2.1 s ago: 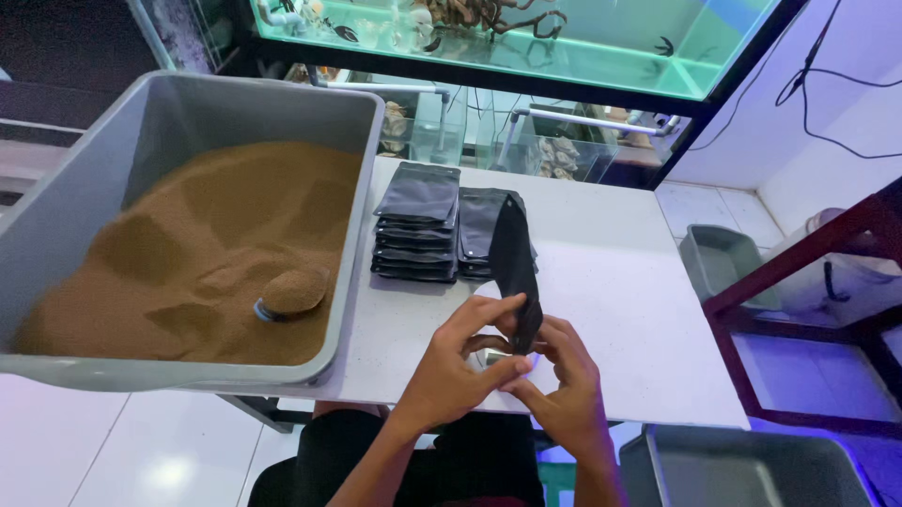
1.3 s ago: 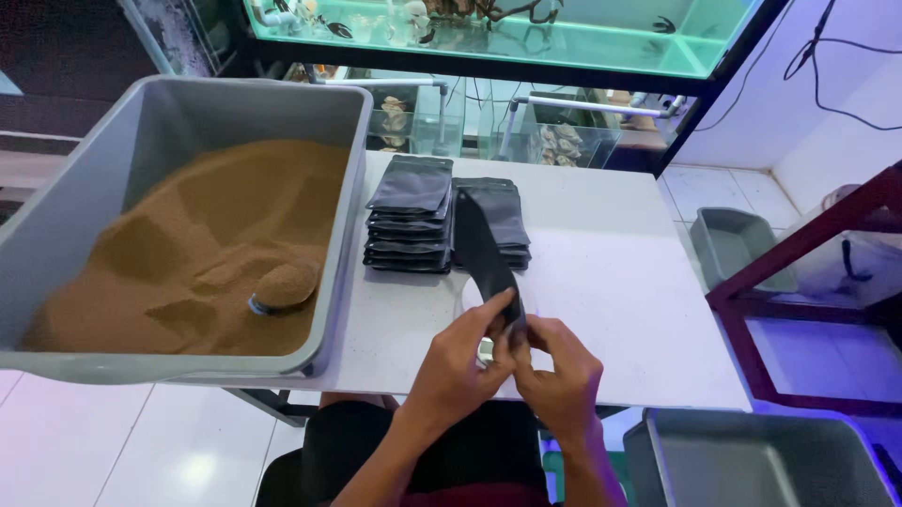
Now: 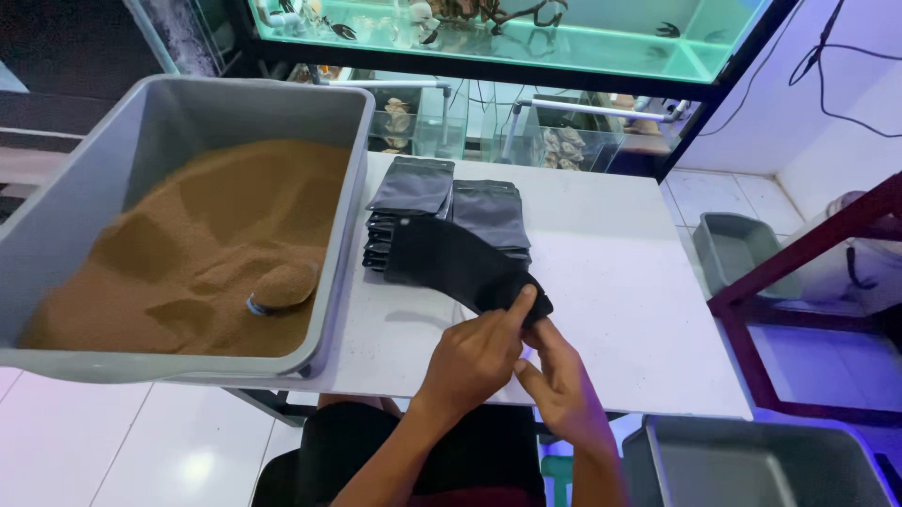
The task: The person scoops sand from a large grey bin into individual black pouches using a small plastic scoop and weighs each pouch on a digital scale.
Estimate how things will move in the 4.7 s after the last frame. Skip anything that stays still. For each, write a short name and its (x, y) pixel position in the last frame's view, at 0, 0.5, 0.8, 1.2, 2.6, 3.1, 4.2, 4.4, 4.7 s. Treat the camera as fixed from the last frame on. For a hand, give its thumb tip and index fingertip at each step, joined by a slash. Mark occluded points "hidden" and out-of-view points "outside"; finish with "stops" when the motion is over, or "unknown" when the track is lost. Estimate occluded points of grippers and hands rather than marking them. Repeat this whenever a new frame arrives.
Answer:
black pouch: (465, 268) (494, 286) (500, 288) (525, 296) (523, 318) (381, 240) (99, 239) stops
clear plastic scoop with blue cap: (280, 289) (280, 289) (280, 289) (280, 289) (280, 289) (280, 289) (267, 285) (237, 253) (257, 241)
left hand: (500, 323)/(527, 291) (440, 258)/(420, 229) (446, 261)/(436, 260) (436, 265)/(442, 278) (538, 367)/(527, 273) (430, 262)/(384, 213) (142, 221)/(64, 202) (129, 214)/(55, 196) (135, 219)/(52, 193)
right hand: (513, 356)/(504, 333) (540, 357)/(530, 311) (506, 354)/(522, 323) (582, 334)/(570, 311) (535, 376)/(559, 344) (422, 330)/(444, 234) (272, 299)/(239, 271) (233, 259)/(223, 223) (216, 228)/(248, 214)

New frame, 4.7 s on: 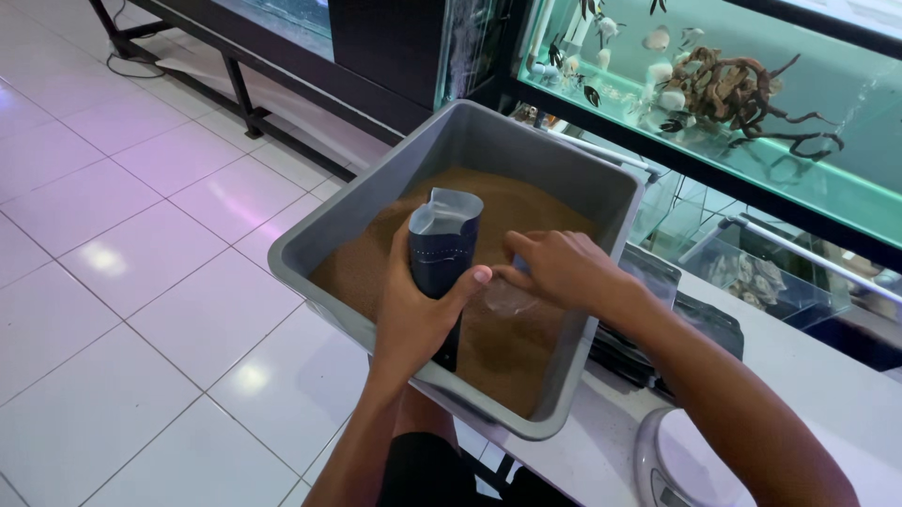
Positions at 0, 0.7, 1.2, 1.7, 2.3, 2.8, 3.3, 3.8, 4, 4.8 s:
black pouch: (443, 259) (477, 270) (477, 271) (463, 257) (474, 265) (468, 266) (469, 263) (474, 266) (474, 270) (468, 265)
clear plastic scoop with blue cap: (507, 290) (566, 247) (521, 219) (490, 322) (562, 217) (537, 205) (546, 210) (554, 215) (520, 228) (495, 325)
left hand: (494, 268)/(419, 206) (513, 319)/(459, 217) (512, 318)/(457, 218) (501, 297)/(434, 206) (509, 312)/(448, 212) (503, 308)/(442, 212) (504, 307)/(442, 212) (507, 315)/(447, 215) (506, 318)/(450, 217) (496, 308)/(442, 213)
right hand: (492, 270)/(509, 262) (581, 196)/(582, 228) (543, 202)/(540, 191) (479, 315)/(488, 323) (602, 179)/(586, 204) (557, 196)/(562, 192) (501, 297)/(524, 319) (592, 172)/(576, 203) (545, 209)/(544, 207) (507, 316)/(522, 331)

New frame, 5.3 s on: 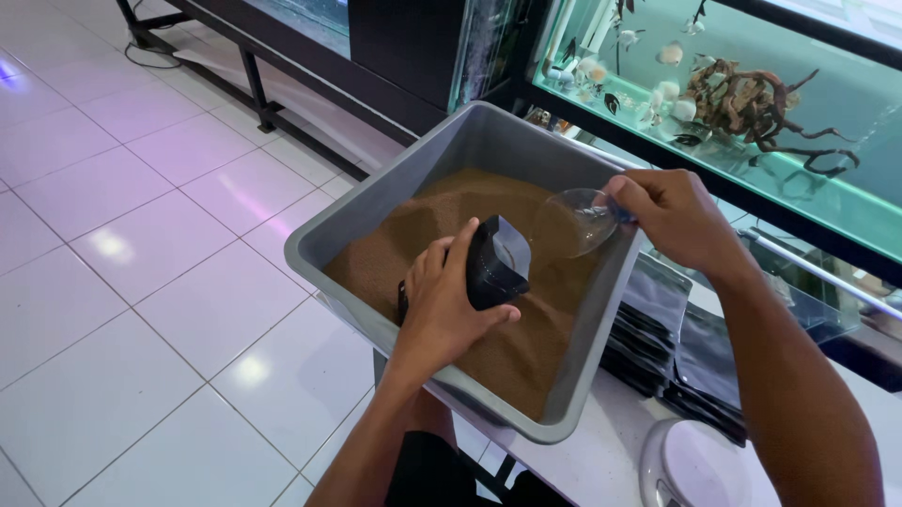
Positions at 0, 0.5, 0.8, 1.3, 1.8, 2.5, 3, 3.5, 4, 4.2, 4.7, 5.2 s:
clear plastic scoop with blue cap: (578, 223) (549, 228) (560, 232) (578, 240) (542, 222) (512, 319) (576, 218) (553, 221) (508, 320) (556, 288) (545, 228) (534, 275)
right hand: (612, 178)/(605, 215) (562, 210)/(569, 211) (501, 331)/(507, 327) (609, 196)/(600, 235) (578, 215)/(574, 205) (519, 304)/(540, 324) (622, 174)/(602, 205) (575, 203)/(574, 203) (511, 324)/(522, 334) (562, 252)/(564, 285) (578, 205)/(571, 212) (527, 276)/(534, 265)

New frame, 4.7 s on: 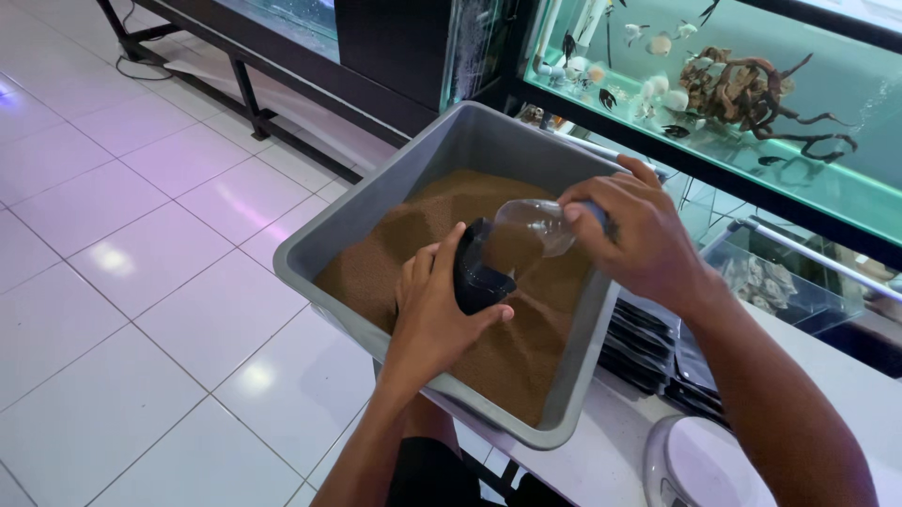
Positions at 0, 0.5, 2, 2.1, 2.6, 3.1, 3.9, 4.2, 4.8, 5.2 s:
clear plastic scoop with blue cap: (534, 230) (527, 276) (530, 257) (526, 308) (552, 290) (523, 237) (551, 259) (561, 267) (527, 228) (527, 268)
right hand: (567, 205)/(561, 212) (520, 278)/(528, 266) (537, 251)/(554, 244) (526, 308)/(540, 300) (552, 254)/(565, 282) (553, 224)/(552, 219) (507, 318)/(519, 328) (568, 222)/(572, 260) (568, 223)/(558, 212) (517, 254)/(528, 250)

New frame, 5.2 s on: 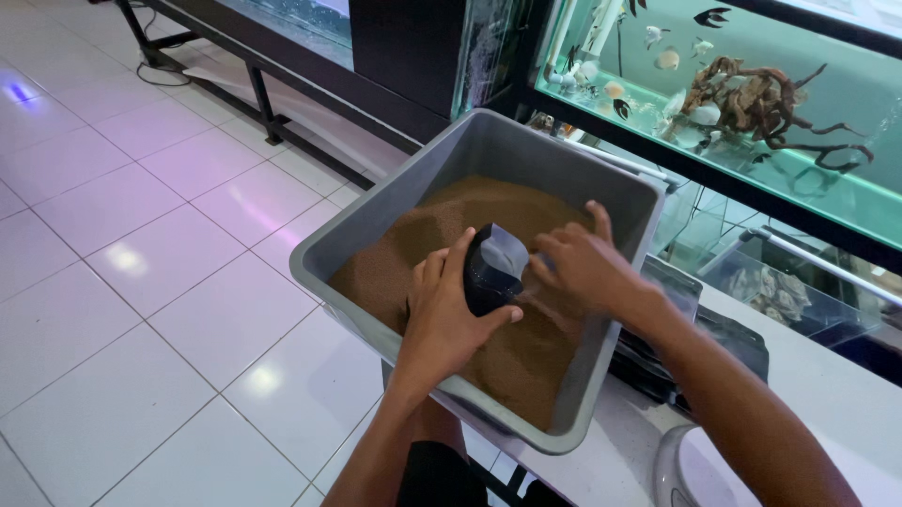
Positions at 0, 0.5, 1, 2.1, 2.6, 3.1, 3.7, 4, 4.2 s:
clear plastic scoop with blue cap: (539, 273) (539, 314) (552, 231) (559, 302) (545, 234) (551, 262) (557, 290) (574, 219) (541, 231)
right hand: (528, 259)/(540, 256) (541, 293)/(557, 317) (589, 202)/(577, 212) (552, 269)/(561, 303) (581, 205)/(574, 215) (516, 261)/(515, 240) (558, 256)/(567, 292) (619, 181)/(597, 211) (581, 206)/(571, 213)

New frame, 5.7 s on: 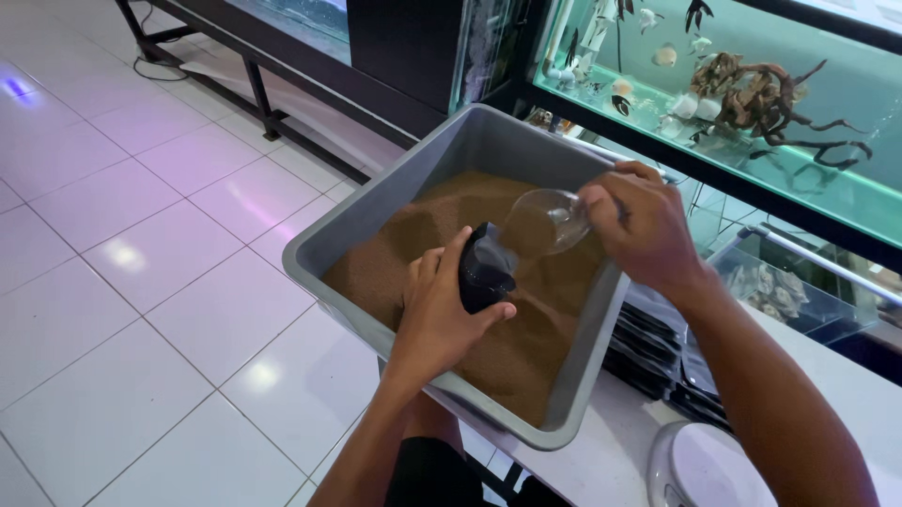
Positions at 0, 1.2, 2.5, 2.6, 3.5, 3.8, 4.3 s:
black pouch: (483, 276) (485, 273) (483, 275) (484, 275) (481, 274) (475, 272) (580, 267)
clear plastic scoop with blue cap: (547, 223) (568, 261) (523, 325) (539, 310) (555, 224) (506, 350) hidden
left hand: (513, 315)/(466, 228) (513, 310)/(466, 226) (512, 309)/(466, 229) (513, 309)/(466, 229) (508, 309)/(462, 231) (517, 299)/(458, 221) (647, 303)/(548, 183)
right hand: (593, 188)/(583, 214) (578, 220)/(581, 256) (522, 318)/(544, 339) (542, 280)/(552, 310) (591, 226)/(590, 213) (512, 335)/(520, 313) (589, 326)/(596, 334)

